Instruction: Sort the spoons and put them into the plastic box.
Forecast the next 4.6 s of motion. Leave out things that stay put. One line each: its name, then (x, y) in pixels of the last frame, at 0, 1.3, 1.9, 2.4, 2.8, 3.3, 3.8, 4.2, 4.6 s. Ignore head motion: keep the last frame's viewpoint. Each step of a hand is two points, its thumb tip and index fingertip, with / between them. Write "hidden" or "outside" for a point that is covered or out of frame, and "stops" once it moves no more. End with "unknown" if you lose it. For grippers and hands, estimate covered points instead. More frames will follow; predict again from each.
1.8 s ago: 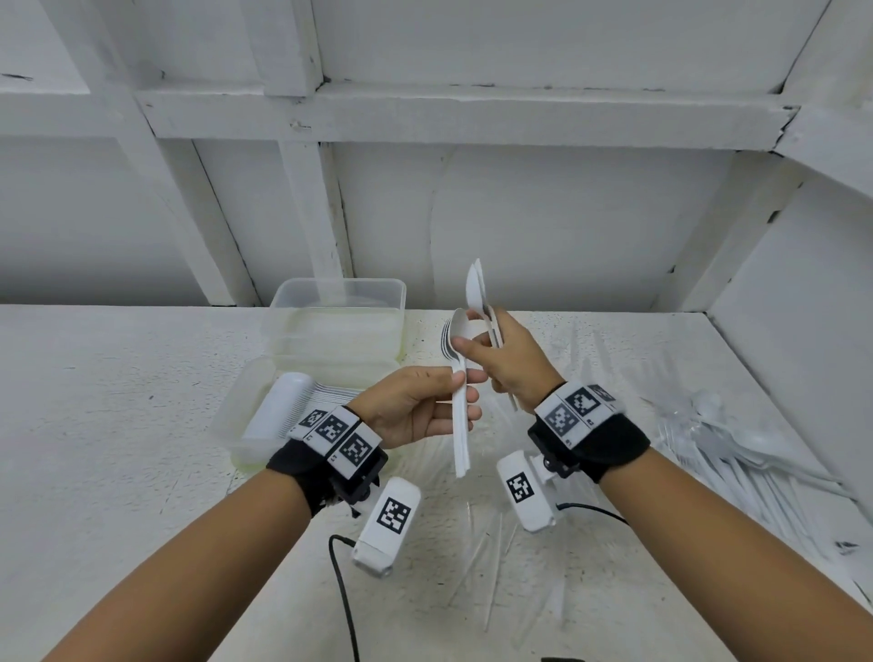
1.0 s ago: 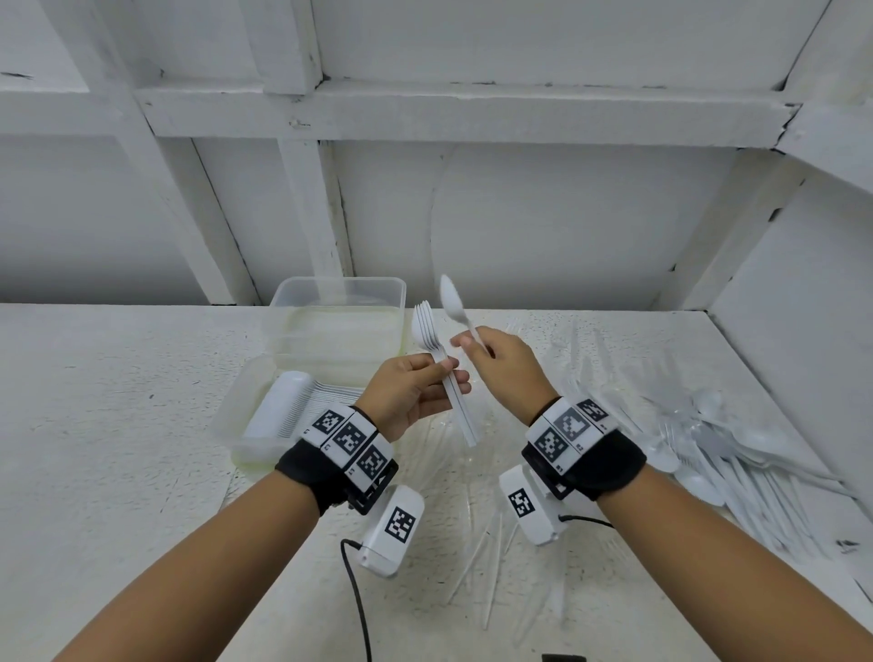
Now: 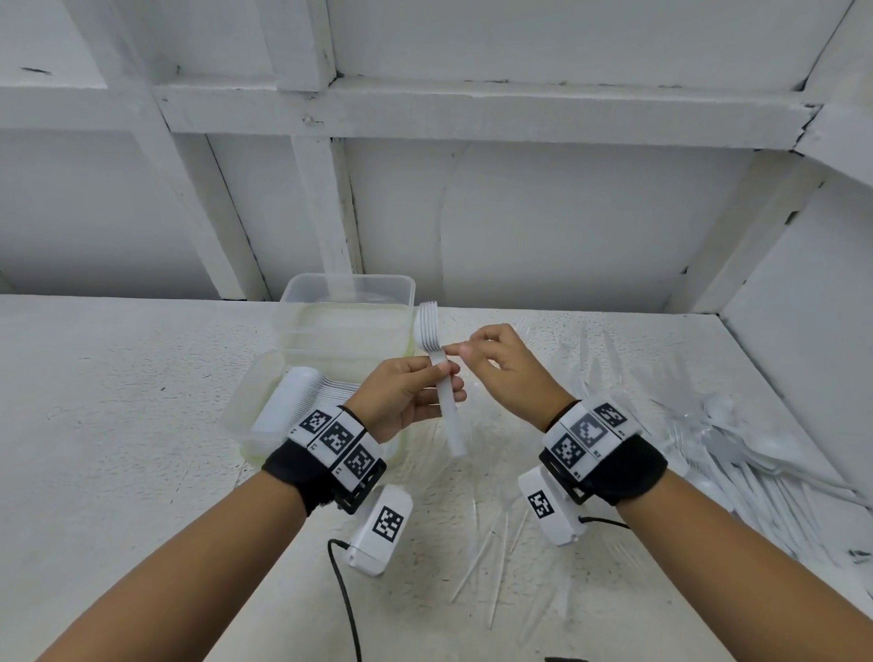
stack of white plastic spoons: (441, 374) (329, 375) (289, 430) (295, 429) (315, 427) stops
left hand: (449, 364)/(461, 369) (336, 371)/(332, 381) (248, 371)/(254, 367) (250, 369)/(254, 367) (238, 346)/(239, 346) (524, 346)/(527, 349) (628, 455)/(636, 445) (594, 463)/(607, 461) (629, 439)/(627, 438)
right hand: (463, 343)/(444, 340) (342, 383)/(343, 366) (339, 432)/(341, 426) (323, 418)/(333, 425) (325, 393)/(336, 403) (552, 392)/(542, 394) (665, 462)/(659, 441) (647, 442)/(650, 434) (646, 428)/(641, 436)

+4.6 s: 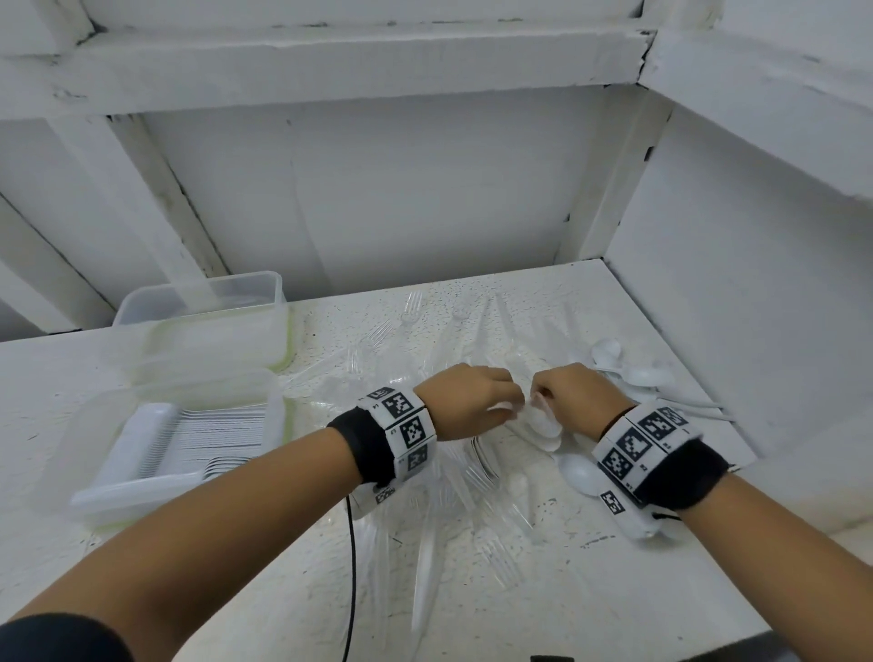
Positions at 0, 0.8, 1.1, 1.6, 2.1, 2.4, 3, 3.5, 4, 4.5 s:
bunch of white plastic spoons: hidden (580, 307) (599, 305) (542, 357) (549, 391) (598, 370) (584, 381) (579, 378) (621, 347) (497, 422)
stack of white plastic spoons: hidden hidden hidden (464, 309) (464, 333) (487, 354) (516, 428) (536, 456) (514, 377) (398, 334)
left hand: (515, 412)/(516, 409) (515, 402)/(532, 388) (540, 398)/(537, 389) (463, 318)/(454, 333) (460, 340)/(450, 358) (478, 366)/(463, 385) (494, 429)/(507, 420) (519, 443)/(548, 431) (523, 381)/(526, 372) (411, 330)/(404, 347)
right hand: (536, 392)/(534, 399) (610, 288)/(611, 280) (638, 264)/(619, 256) (530, 363)/(528, 355) (554, 406)/(556, 422) (565, 365)/(552, 376) (568, 403)/(562, 370) (564, 389)/(550, 384) (605, 355)/(593, 348) (483, 431)/(485, 431)

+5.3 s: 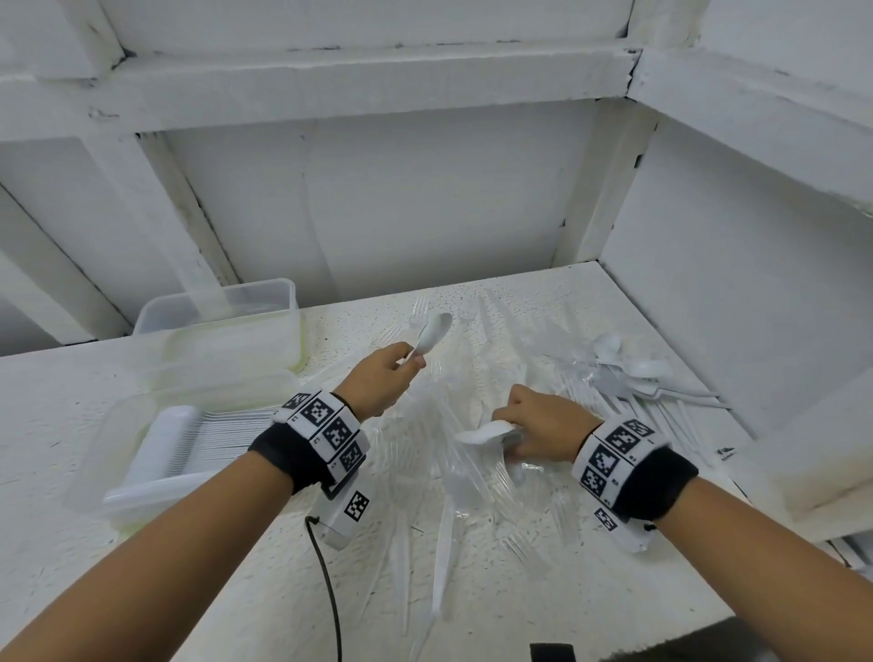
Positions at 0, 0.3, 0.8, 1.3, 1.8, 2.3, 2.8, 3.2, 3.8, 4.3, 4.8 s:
bunch of white plastic spoons: (498, 433) (503, 405) (591, 306) (571, 331) (449, 359) (421, 362) (408, 357) (416, 351) (436, 342) (424, 335) (416, 348)
stack of white plastic spoons: (423, 344) (436, 354) (502, 404) (498, 373) (416, 329) (363, 352) (357, 349) (343, 350) (300, 326) (357, 392) (374, 355)
left hand: (420, 352)/(422, 364) (435, 360)/(438, 373) (514, 417)/(476, 422) (490, 385)/(479, 389) (419, 344)/(413, 360) (349, 357)/(366, 373) (349, 355)/(354, 364) (332, 354)/(349, 369) (292, 340)/(313, 342) (357, 370)/(379, 381) (367, 371)/(386, 368)
right hand: (497, 448)/(496, 431) (495, 407)/(487, 402) (575, 299)/(567, 300) (554, 324)/(552, 337) (440, 365)/(440, 360) (390, 356)/(393, 371) (381, 334)/(372, 353) (389, 337)/(386, 354) (404, 325)/(403, 340) (397, 324)/(401, 341) (394, 334)/(395, 344)

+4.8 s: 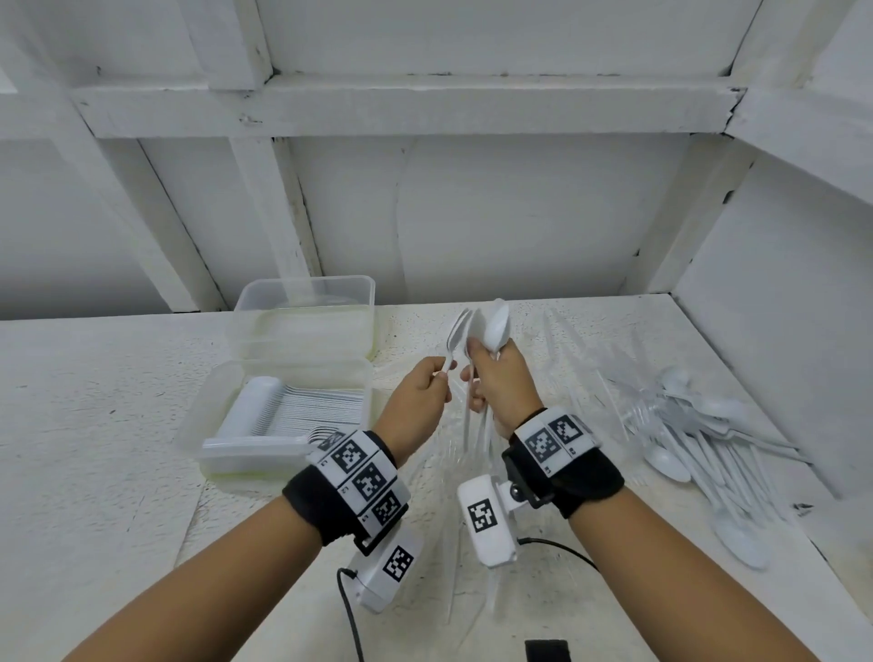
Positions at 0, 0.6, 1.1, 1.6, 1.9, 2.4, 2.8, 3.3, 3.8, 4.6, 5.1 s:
bunch of white plastic spoons: (488, 352) (465, 344) (470, 343) (476, 337) (470, 332) (491, 333) (478, 330) (457, 338) (485, 339) hidden hidden
stack of white plastic spoons: (450, 352) (436, 355) (434, 350) (435, 361) (445, 370) (442, 380) (428, 369) (433, 365) (432, 372) (434, 368) (426, 372)
left hand: (443, 366)/(460, 366) (435, 365)/(452, 369) (427, 358)/(443, 360) (439, 368)/(455, 369) (448, 370)/(464, 380) (445, 378)/(461, 389) (433, 363)/(452, 367) (439, 356)/(456, 360) (435, 366)/(449, 372) (440, 367)/(455, 366) (426, 370)/(444, 369)
right hand: (470, 336)/(469, 346) (446, 338)/(444, 340) (455, 331)/(456, 335) (458, 330)/(452, 336) (441, 326)/(445, 336) (470, 326)/(455, 335) (463, 328)/(475, 323) (455, 339)/(454, 320) (459, 316)/(446, 315) (444, 335)/(436, 348) (439, 341)/(416, 333)

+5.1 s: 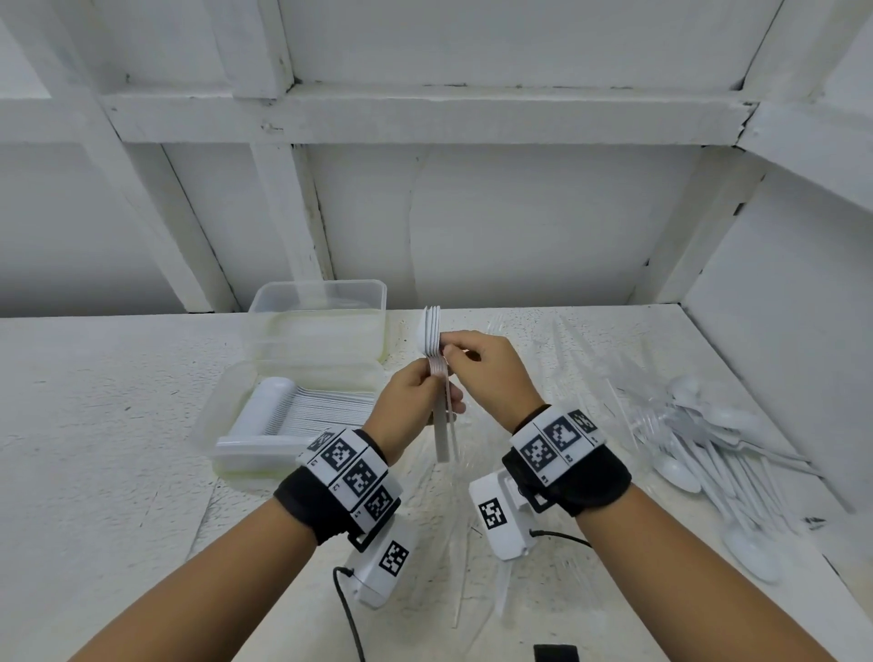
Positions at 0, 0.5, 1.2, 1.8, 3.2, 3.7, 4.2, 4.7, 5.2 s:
stack of white plastic spoons: (438, 375) (385, 371) (260, 390) (256, 429) (338, 413) stops
white plastic spoons: hidden hidden hidden hidden (606, 472) (572, 452) (558, 388) (459, 325) (479, 365)
pile of white plastic spoons: (713, 450) (713, 450) (713, 450) (713, 450) (713, 450) (713, 450) (713, 450) (713, 450) (693, 431)
left hand: (437, 374)/(455, 373) (400, 373)/(401, 384) (239, 332)/(243, 324) (211, 387)/(221, 374) (593, 441)/(599, 439) (574, 465)/(592, 448) (581, 400)/(580, 390) (476, 303)/(481, 327) (484, 370)/(489, 385)
right hand: (451, 345)/(428, 337) (404, 360)/(407, 332) (301, 389)/(307, 372) (308, 426)/(313, 430) (637, 466)/(610, 457) (586, 469)/(583, 467) (586, 386)/(582, 382) (585, 455)/(544, 448) (671, 448)/(709, 419)

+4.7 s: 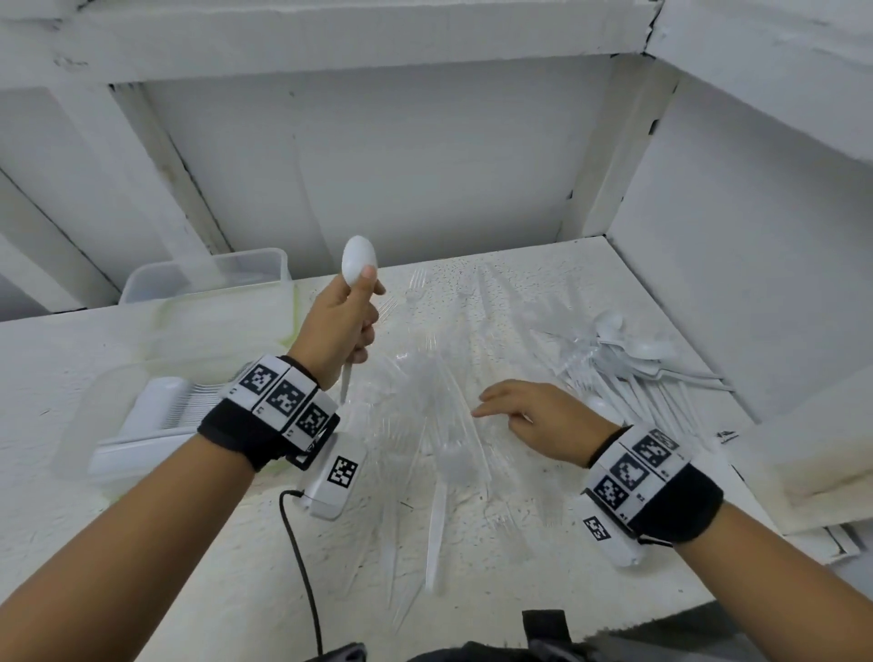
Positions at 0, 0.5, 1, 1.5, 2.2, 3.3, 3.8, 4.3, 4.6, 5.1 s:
white plastic spoons: (355, 293) (389, 334) (405, 337) (405, 338) (484, 341) (426, 290) (427, 298) (466, 310) (513, 336) (558, 357)
pile of white plastic spoons: (630, 371) (619, 364) (567, 366) (560, 390) stops
few white plastic spoons: hidden hidden hidden hidden (633, 274) (583, 352) (616, 423) (617, 353) (585, 358) (627, 337)
left hand: (371, 266)/(381, 293) (396, 339)/(403, 354) (412, 349)/(418, 363) (412, 347)/(416, 362) (500, 362)/(503, 363) (433, 292)/(461, 299) (454, 276)/(451, 298) (491, 304)/(484, 333) (522, 363)/(503, 374) (577, 386)/(537, 381)
right hand: (510, 410)/(471, 409) (595, 387)/(631, 352) (531, 401)/(537, 368) (594, 342)/(568, 334) (624, 265)/(621, 270) (592, 364)/(585, 379) (632, 430)/(613, 414) (607, 370)/(609, 375) (577, 385)/(591, 380) (621, 361)/(613, 381)

